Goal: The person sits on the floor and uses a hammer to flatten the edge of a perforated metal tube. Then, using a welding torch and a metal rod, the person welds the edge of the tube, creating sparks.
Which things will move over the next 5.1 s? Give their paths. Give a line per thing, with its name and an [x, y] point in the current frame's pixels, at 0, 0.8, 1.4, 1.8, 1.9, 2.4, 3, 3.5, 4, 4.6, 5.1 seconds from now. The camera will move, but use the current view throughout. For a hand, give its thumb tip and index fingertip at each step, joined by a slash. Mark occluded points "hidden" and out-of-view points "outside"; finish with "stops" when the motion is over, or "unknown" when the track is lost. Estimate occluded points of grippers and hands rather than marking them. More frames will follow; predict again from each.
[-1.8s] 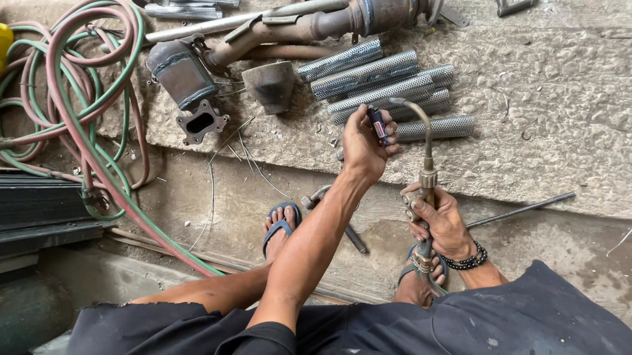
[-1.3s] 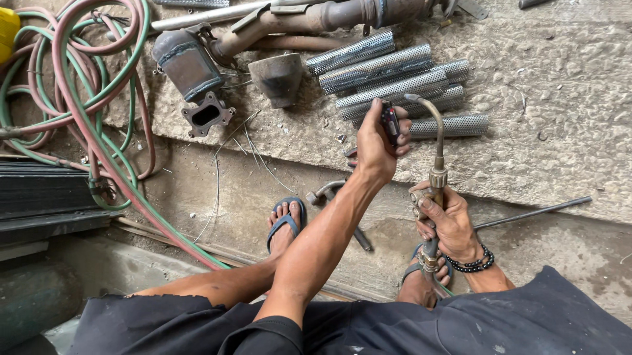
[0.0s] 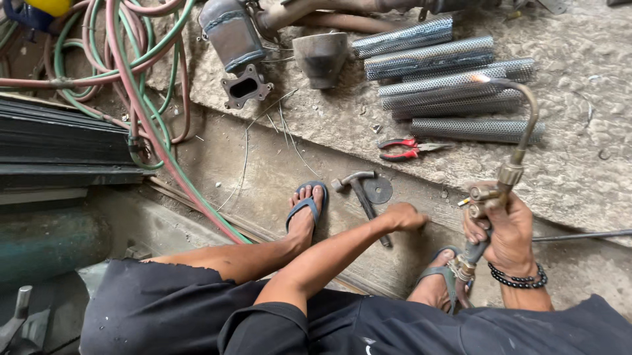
gas welding torch: [499, 192] [554, 173] [542, 168] [520, 168] [522, 165] stops
purple lighter: [420, 204] [403, 273] stops
thin metal welding rod: [271, 106] [271, 106] [261, 118] [407, 97] [427, 92] [437, 93] [439, 93] [437, 94] stops
left hand: [431, 214]/[413, 220] [251, 134]/[253, 126] [224, 133]/[219, 136] [351, 115]/[353, 106] [375, 112]/[377, 104] [392, 109]/[396, 104] stops
right hand: [488, 207]/[474, 191] [533, 189]/[539, 174] [553, 171]/[524, 186] [532, 165]/[505, 185] [530, 164]/[505, 184] [526, 161]/[508, 183] [530, 155]/[513, 179] [524, 156]/[509, 182] stops

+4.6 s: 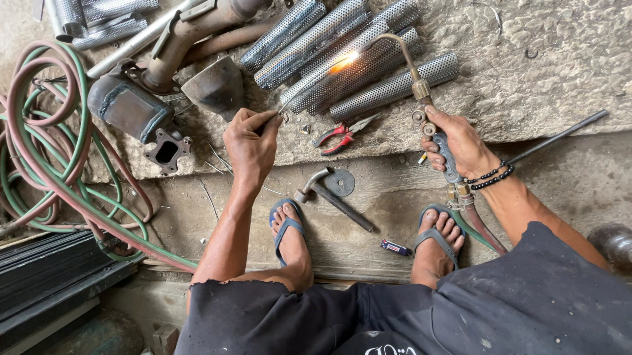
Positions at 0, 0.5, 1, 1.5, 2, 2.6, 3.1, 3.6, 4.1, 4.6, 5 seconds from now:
gas welding torch: [426, 113] [425, 114] [425, 115] [422, 116] [421, 116] [418, 117] [415, 119] stops
thin metal welding rod: [303, 92] [302, 92] [301, 93] [299, 92] [298, 93] [296, 95] [295, 96] [294, 97] [292, 98] [291, 99] [273, 100]
left hand: [278, 119]/[278, 113] [278, 119]/[277, 113] [276, 120]/[276, 114] [275, 120]/[276, 115] [273, 121]/[273, 115] [272, 124]/[272, 117] [270, 125]/[270, 119] [270, 126]/[270, 120] [266, 127]/[267, 121] [266, 129]/[266, 123] [249, 131]/[249, 125]
right hand: [426, 104]/[427, 134] [426, 102]/[427, 133] [424, 102]/[427, 131] [422, 104]/[425, 133] [419, 106]/[422, 134] [417, 106]/[420, 135] [413, 107]/[417, 136] [411, 107]/[415, 137] [409, 109]/[414, 139] [407, 110]/[413, 140] [412, 109]/[415, 137]

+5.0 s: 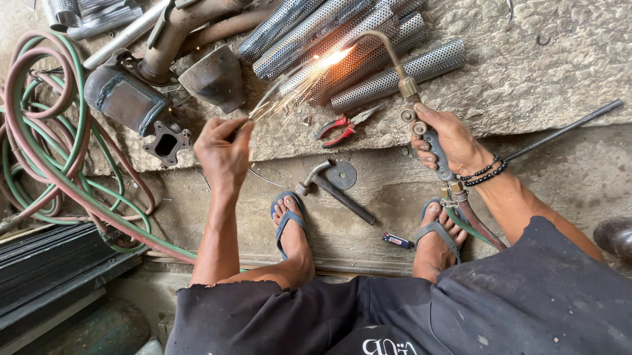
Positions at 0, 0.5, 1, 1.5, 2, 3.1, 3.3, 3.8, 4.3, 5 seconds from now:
gas welding torch: [415, 113] [522, 98] [611, 112] outside [630, 99] [607, 99] [605, 105] [588, 111] [514, 122] [416, 109]
thin metal welding rod: [271, 92] [125, 84] [13, 107] [87, 148] [137, 126] [133, 145] [130, 144] [131, 125] [161, 124] [250, 132]
left hand: [246, 124]/[247, 118] [118, 155]/[108, 149] [23, 189]/[17, 179] [122, 207]/[121, 198] [177, 175]/[176, 161] [181, 169]/[176, 153] [185, 172]/[176, 150] [185, 173]/[185, 155] [199, 180]/[198, 167] [249, 188]/[246, 181]
right hand: [415, 100]/[418, 130] [531, 116]/[498, 130] [567, 142]/[568, 126] outside [575, 128]/[583, 126] [557, 125]/[564, 121] [556, 128]/[562, 122] [536, 137]/[547, 139] [522, 130]/[494, 148] [420, 107]/[409, 136]

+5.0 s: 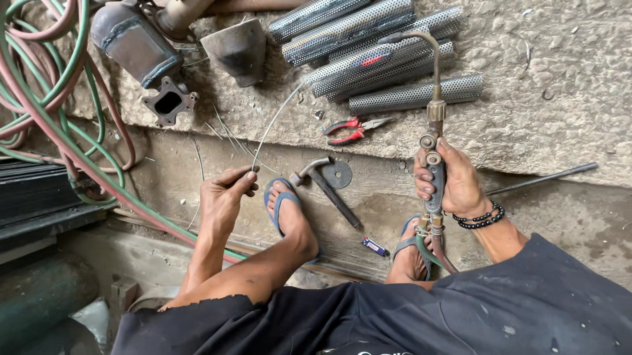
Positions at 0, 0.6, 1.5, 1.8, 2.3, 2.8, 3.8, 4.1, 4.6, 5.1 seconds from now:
gas welding torch: [434, 140] [434, 133] [511, 126] [553, 116] [553, 114] [546, 128] stops
thin metal welding rod: [273, 121] [278, 114] [268, 126] [256, 124] [262, 122] [267, 123] stops
red-handled pliers: [354, 128] [354, 128] [354, 128] [354, 128] [354, 128] [354, 128] [318, 143] [281, 140] [289, 111] [281, 148]
metal hammer: [328, 190] [328, 190] [328, 190] [328, 190] [328, 190] [328, 190] [341, 206] [339, 205] [339, 205] [389, 221]
perforated metal tube: [365, 64] [365, 64] [365, 64] [365, 64] [365, 64] [365, 64] [365, 64] [365, 64] [365, 64] [368, 108]
left hand: [255, 175]/[252, 167] [254, 164]/[254, 157] [246, 174]/[248, 166] [242, 168]/[241, 162] [248, 165]/[245, 158] [271, 165]/[272, 158] [300, 162]/[308, 162] [274, 160]/[276, 160] [288, 128]/[290, 129] [286, 154]/[285, 169]
right hand: [438, 139]/[420, 162] [437, 132]/[422, 155] [528, 127]/[495, 150] [553, 114]/[538, 131] [542, 124]/[531, 135] [439, 157]/[436, 156] [355, 243]/[348, 233] [355, 242]/[348, 234] [349, 235]/[348, 209] [404, 256]/[401, 234]

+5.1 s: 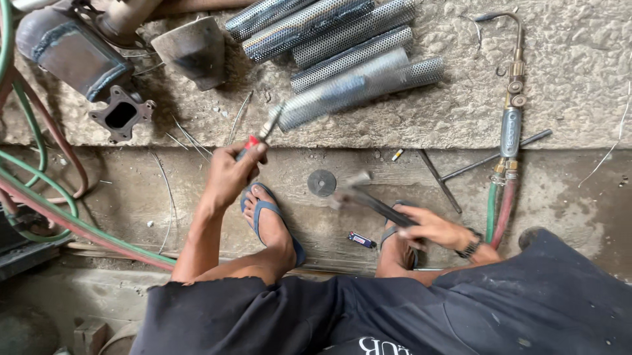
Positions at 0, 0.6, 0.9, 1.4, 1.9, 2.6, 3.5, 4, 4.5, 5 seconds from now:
red-handled pliers: [259, 140] [294, 153] [296, 151] [295, 148] [296, 148] [294, 149] [326, 140] [329, 143] stops
metal hammer: [375, 205] [454, 160] [445, 139] [444, 128] [457, 114] [441, 117] [405, 149] [407, 136] [414, 141] [414, 138]
perforated metal tube: [343, 91] [361, 120] [361, 117] [362, 117] [362, 116] [360, 118] [394, 112] stops
left hand: [265, 145]/[266, 161] [302, 159]/[297, 172] [304, 155]/[298, 170] [303, 154]/[296, 169] [304, 156]/[296, 171] [303, 156]/[296, 170] [330, 146]/[321, 160] [330, 151]/[320, 162] stops
right hand: [397, 236]/[390, 215] [447, 192]/[451, 186] [444, 162]/[455, 167] [440, 153]/[451, 157] [452, 140]/[460, 149] [435, 140]/[445, 149] [408, 171]/[423, 170] [411, 157]/[430, 161] [417, 163]/[434, 165] [416, 158]/[432, 161]

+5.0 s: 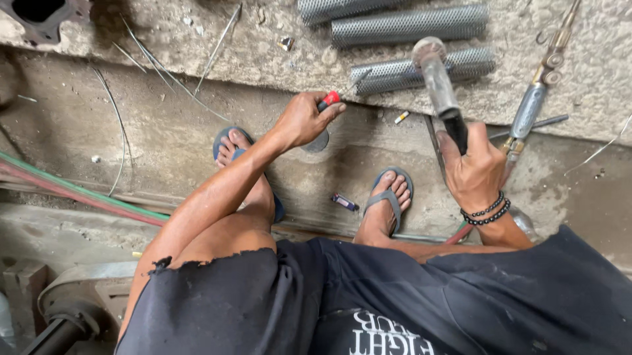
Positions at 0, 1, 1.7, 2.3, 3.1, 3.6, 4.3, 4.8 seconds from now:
gas welding torch: [548, 64] [548, 64] [548, 64] [548, 64] [588, 89] [629, 132] [523, 155] [504, 146]
purple lighter: [345, 202] [345, 202] [345, 202] [345, 202] [345, 202] [360, 166] [420, 19] outside
red-handled pliers: [336, 96] [280, 18] [261, 10] [298, 128] [288, 152] stops
metal hammer: [446, 106] [469, 133] [408, 165] [425, 165] stops
perforated metal tube: [423, 71] outside stops
left hand: [340, 107]/[324, 115] [292, 41]/[280, 61] [268, 20]/[257, 45] [300, 146]/[291, 131] [332, 195]/[339, 185] [351, 208]/[351, 204] [445, 26]/[467, 16] outside
right hand: [442, 132]/[458, 138] [450, 152]/[446, 165] [395, 175]/[394, 189] [476, 142]/[493, 141] [545, 125]/[549, 107] [588, 147]/[565, 137] [498, 177]/[486, 167] [486, 154]/[469, 135]

